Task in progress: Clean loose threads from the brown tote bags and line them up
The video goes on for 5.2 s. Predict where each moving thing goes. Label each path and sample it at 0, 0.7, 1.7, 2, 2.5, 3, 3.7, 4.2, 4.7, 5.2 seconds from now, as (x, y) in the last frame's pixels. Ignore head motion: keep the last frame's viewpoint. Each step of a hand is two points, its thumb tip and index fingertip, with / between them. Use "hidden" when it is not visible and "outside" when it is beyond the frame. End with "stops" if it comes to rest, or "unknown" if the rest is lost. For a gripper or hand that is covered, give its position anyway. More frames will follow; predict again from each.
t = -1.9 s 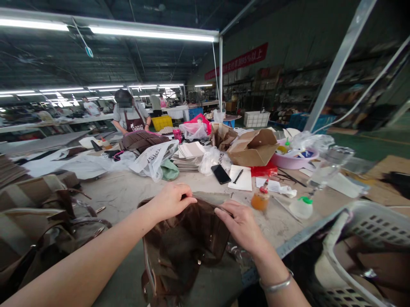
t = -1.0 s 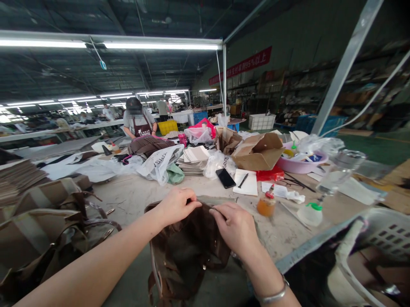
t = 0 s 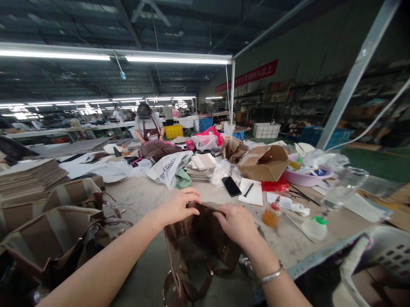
brown tote bag: (200, 249) (196, 249) (197, 247) (199, 248) (196, 247) (195, 247) (199, 243) (194, 246) (189, 253) (194, 255)
left hand: (199, 212)/(200, 206) (201, 209)/(201, 211) (198, 205)/(198, 206) (200, 206)/(200, 206) (186, 208)/(184, 203) (186, 206)/(183, 209) (185, 202)/(183, 206) (185, 201)/(182, 206) (174, 217)/(180, 207) (185, 215)/(184, 200)
right hand: (218, 213)/(219, 218) (216, 214)/(219, 220) (216, 213)/(210, 193) (218, 199)/(216, 187) (206, 208)/(207, 212) (206, 208)/(207, 213) (207, 206)/(207, 211) (193, 204)/(197, 203) (197, 201)/(199, 204) (199, 202)/(201, 206)

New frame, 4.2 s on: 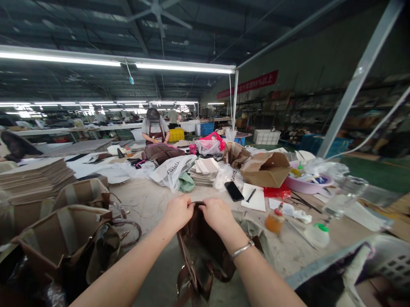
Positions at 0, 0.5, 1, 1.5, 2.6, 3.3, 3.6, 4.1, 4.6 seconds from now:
brown tote bag: (202, 247) (198, 254) (202, 256) (200, 254) (200, 254) (195, 254) (195, 255) (196, 252) (201, 252)
left hand: (193, 203)/(190, 208) (182, 219)/(188, 209) (194, 217)/(192, 203) (197, 214)/(195, 212) (195, 208)/(193, 212) (191, 212)/(193, 209) (190, 207)/(189, 212) (193, 212)/(195, 205) (194, 204)/(192, 209)

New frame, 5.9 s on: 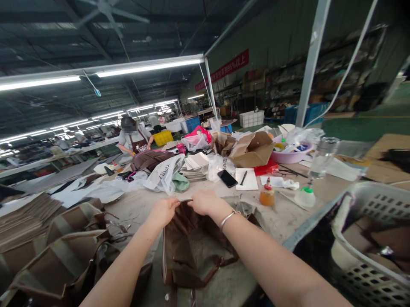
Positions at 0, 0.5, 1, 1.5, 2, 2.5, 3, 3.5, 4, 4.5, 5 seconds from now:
brown tote bag: (194, 246) (197, 236) (194, 243) (196, 239) (196, 242) (195, 240) (197, 240) (198, 234) (194, 237) (198, 237) (195, 233)
grey-green cloth: (251, 215) (251, 215) (253, 212) (225, 211) (204, 204) (225, 214) (231, 206) (215, 204) (218, 210) (247, 217) (215, 204)
left hand: (178, 202)/(178, 207) (186, 201)/(185, 195) (185, 200)/(187, 198) (190, 199)/(192, 203) (188, 199)/(192, 202) (188, 201)/(192, 203) (195, 203)/(196, 203) (195, 200)/(193, 206) stops
right hand: (186, 204)/(192, 202) (248, 188)/(248, 180) (254, 195)/(248, 191) (198, 192)/(199, 195) (196, 199)/(198, 202) (214, 208)/(216, 211) (229, 194)/(226, 194) (194, 199)/(198, 202) (208, 204)/(211, 207) (235, 202)/(242, 207) (193, 201)/(196, 201)

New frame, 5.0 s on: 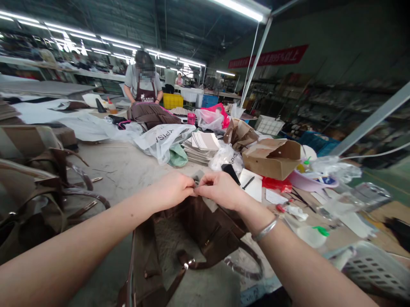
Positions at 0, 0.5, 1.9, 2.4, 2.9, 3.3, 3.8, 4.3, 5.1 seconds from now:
brown tote bag: (183, 239) (181, 239) (182, 241) (182, 239) (183, 241) (179, 245) (175, 285) (180, 278) (184, 286)
grey-green cloth: (231, 215) (235, 223) (246, 238) (225, 205) (240, 229) (263, 243) (278, 250) stops
left hand: (194, 191)/(189, 197) (196, 194)/(190, 199) (196, 194)/(193, 199) (197, 193)/(192, 199) (198, 192)/(191, 199) (197, 194)/(191, 201) (178, 225)/(177, 221) unknown
right hand: (195, 193)/(199, 194) (210, 205)/(212, 206) (228, 219)/(229, 222) (217, 210)/(218, 202) (230, 216)/(231, 218) (258, 215)/(257, 227) (243, 228)/(248, 197) (223, 222)/(221, 216) (227, 224)/(228, 226)

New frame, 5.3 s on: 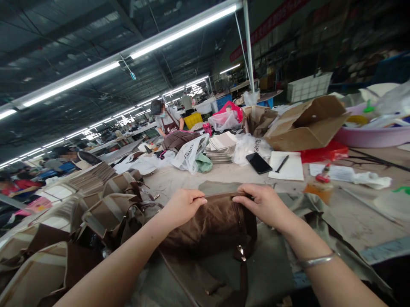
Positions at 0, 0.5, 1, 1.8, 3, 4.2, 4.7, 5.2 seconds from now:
left hand: (207, 200)/(206, 206) (199, 205)/(209, 198) (186, 220)/(198, 198) (228, 197)/(226, 203) (227, 202)/(233, 207) (219, 203)/(226, 206) (220, 201)/(212, 208) (243, 194)/(227, 203)
right hand: (237, 198)/(242, 201) (237, 198)/(241, 201) (238, 201)/(243, 204) (238, 206)/(242, 206) (238, 208)/(242, 210) (238, 209)/(243, 212) stops

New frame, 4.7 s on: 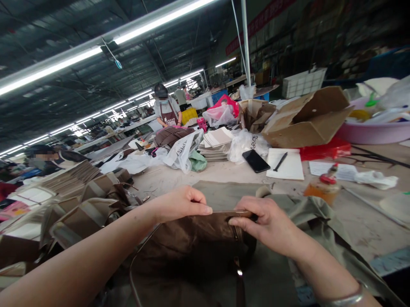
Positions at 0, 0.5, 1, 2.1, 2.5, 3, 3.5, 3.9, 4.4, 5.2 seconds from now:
brown tote bag: (192, 258) (196, 257) (195, 255) (209, 255) (201, 256) (200, 258) (201, 266) (199, 262) (205, 266) (213, 263)
left hand: (213, 212)/(204, 218) (241, 203)/(222, 213) (219, 211)/(211, 220) (265, 215)/(237, 218) (229, 179)/(227, 198) (187, 228)/(209, 211) (231, 227)/(253, 214) (176, 228)/(199, 215) (241, 233)/(264, 213) (211, 233)/(235, 213)
right hand: (234, 221)/(242, 225) (233, 222)/(243, 226) (233, 220)/(244, 225) (234, 231)/(243, 226) (234, 231)/(241, 217) (233, 225)/(234, 214) (236, 223)/(240, 225) (235, 226)/(240, 228) (237, 221)/(236, 223) (233, 229)/(238, 227)

